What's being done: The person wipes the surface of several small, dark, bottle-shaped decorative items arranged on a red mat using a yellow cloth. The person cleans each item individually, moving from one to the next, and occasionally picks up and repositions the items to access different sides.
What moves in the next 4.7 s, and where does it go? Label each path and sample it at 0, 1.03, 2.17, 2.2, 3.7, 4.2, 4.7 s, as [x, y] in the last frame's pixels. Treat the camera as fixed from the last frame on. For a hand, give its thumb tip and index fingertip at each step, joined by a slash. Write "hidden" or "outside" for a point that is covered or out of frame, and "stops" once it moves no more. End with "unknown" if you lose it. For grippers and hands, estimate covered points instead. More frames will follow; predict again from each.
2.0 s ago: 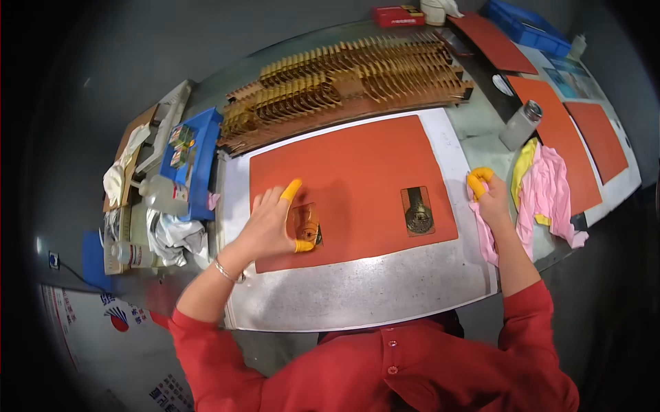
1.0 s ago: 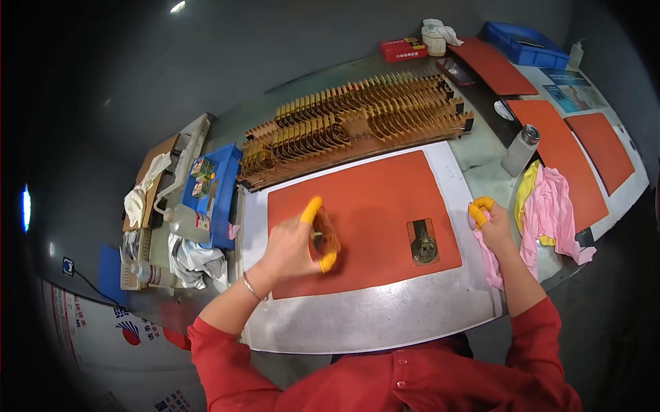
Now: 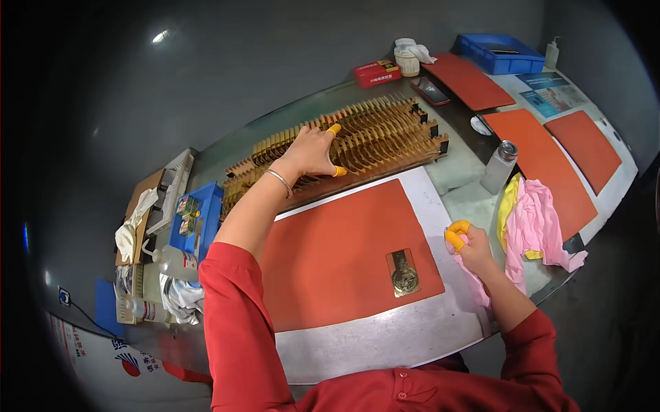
small pink wiping cloth: [472, 278] [443, 268] [472, 276] [472, 277] [473, 277] [468, 274] [468, 278]
left hand: [339, 173]/[330, 132] [377, 289]/[378, 244] [317, 177]/[303, 134] [305, 182]/[290, 139] [321, 187]/[307, 140] [309, 177]/[293, 137] [390, 289]/[400, 239]
right hand: [447, 235]/[447, 239] [424, 223]/[425, 218] [451, 233]/[452, 235] [451, 234]/[452, 235] [454, 233]/[453, 234] [446, 233]/[447, 235] [446, 234]/[446, 236]

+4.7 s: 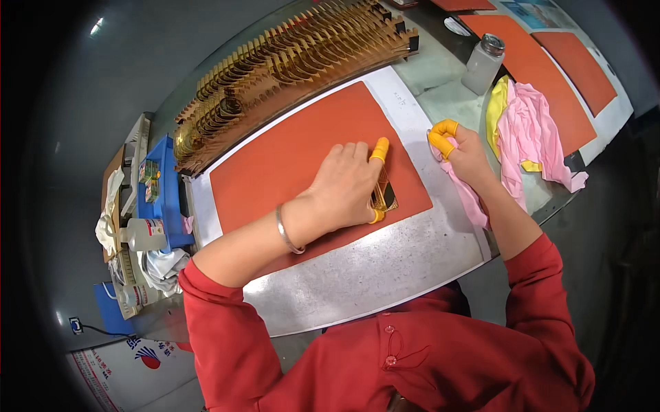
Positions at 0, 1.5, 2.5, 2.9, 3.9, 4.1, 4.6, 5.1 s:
amber glass plate with black bottle-shaped pattern: hidden [237, 242] [242, 242] [244, 242] [250, 248] stops
amber glass plate with black bottle-shaped pattern: [384, 192] [373, 184] stops
small pink wiping cloth: [462, 191] [444, 223] [538, 102] [532, 89] [355, 175] [280, 242] [316, 245] [322, 246]
left hand: [372, 208]/[376, 146] [329, 248]/[311, 214] [264, 260]/[231, 220] [264, 261]/[237, 221] [222, 221]/[216, 208] [225, 220]/[219, 206] stops
right hand: [431, 138]/[431, 141] [418, 173]/[407, 175] [516, 49]/[517, 47] [502, 43]/[502, 40] [348, 179]/[352, 160] [273, 253]/[277, 242] [270, 246]/[269, 240] [273, 249]/[274, 242]

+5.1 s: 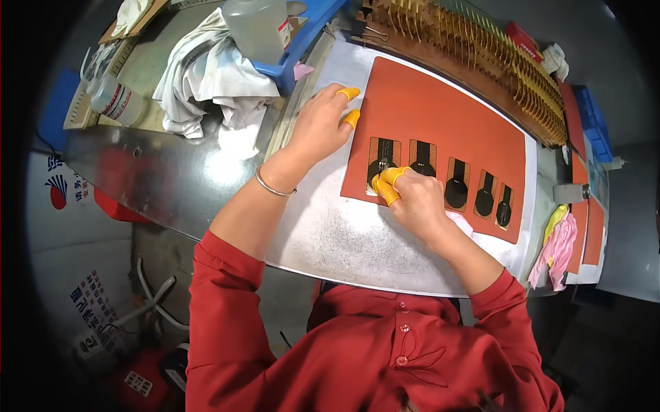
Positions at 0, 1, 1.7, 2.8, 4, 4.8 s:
left hand: [349, 113]/[355, 93] [334, 93]/[336, 85] [321, 89]/[322, 81] [331, 96]/[328, 93] [331, 101]/[330, 95] [336, 99]/[337, 90]
right hand: [385, 183]/[390, 178] [386, 159]/[393, 156] [390, 150]/[392, 146] [392, 138]/[393, 133] [396, 142]/[398, 138] [394, 187]/[394, 182]

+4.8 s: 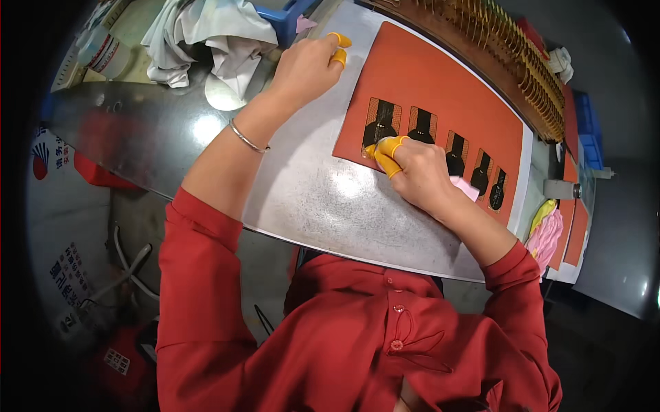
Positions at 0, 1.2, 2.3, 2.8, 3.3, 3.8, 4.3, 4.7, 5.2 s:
small pink wiping cloth: [463, 188] hidden [447, 200] [453, 209] [453, 189] [451, 168] [450, 147] [448, 141] [455, 182]
right hand: [389, 154]/[391, 149] [384, 138]/[385, 133] [393, 127]/[396, 122] [397, 131]/[400, 126] [393, 148]/[394, 142] [389, 148]/[391, 142] [390, 97]/[391, 94] [391, 92]/[389, 87] [388, 115]/[390, 111]

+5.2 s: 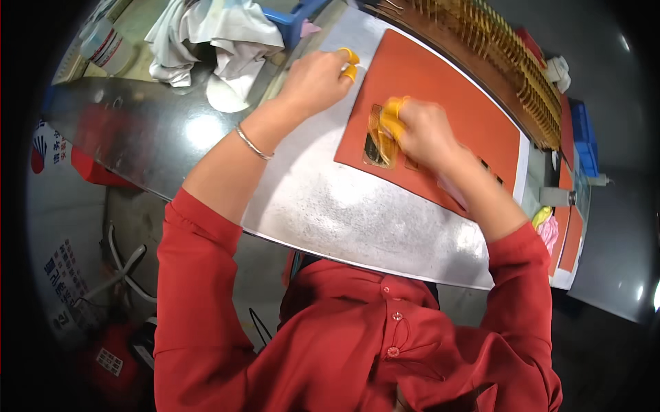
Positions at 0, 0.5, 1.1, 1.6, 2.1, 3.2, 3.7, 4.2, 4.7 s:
small pink wiping cloth: [452, 190] [447, 191] [442, 193] [496, 227] [564, 227] [517, 187] [444, 225] hidden hidden
left hand: [344, 73]/[344, 64] [342, 75]/[342, 67] [339, 74]/[341, 66] [329, 70]/[331, 60] [301, 65]/[306, 57] [330, 76]/[326, 68] [335, 78]/[337, 66] [337, 78]/[326, 75] [334, 79]/[327, 75]
right hand: [387, 123]/[389, 119] [384, 127]/[386, 120] [384, 129]/[388, 124] [504, 215]/[505, 211] [573, 198]/[574, 198] [531, 179]/[531, 174] [414, 157]/[421, 159] [417, 154]/[421, 152] [412, 159]/[420, 161]

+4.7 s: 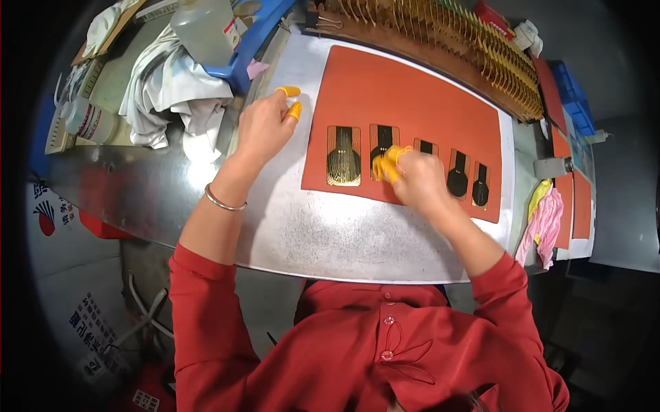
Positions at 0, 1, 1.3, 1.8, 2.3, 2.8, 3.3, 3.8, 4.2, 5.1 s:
small pink wiping cloth: hidden hidden hidden [444, 224] [441, 218] [439, 212] [448, 225] [445, 223] [445, 219] [445, 209]
right hand: [387, 167]/[395, 167] [387, 156]/[395, 159] [386, 156]/[393, 155] [391, 163]/[398, 162] [391, 179]/[398, 176] [392, 145]/[396, 144] [391, 159]/[398, 154] [393, 161]/[398, 158] [398, 166]/[401, 161] [395, 147]/[399, 143]

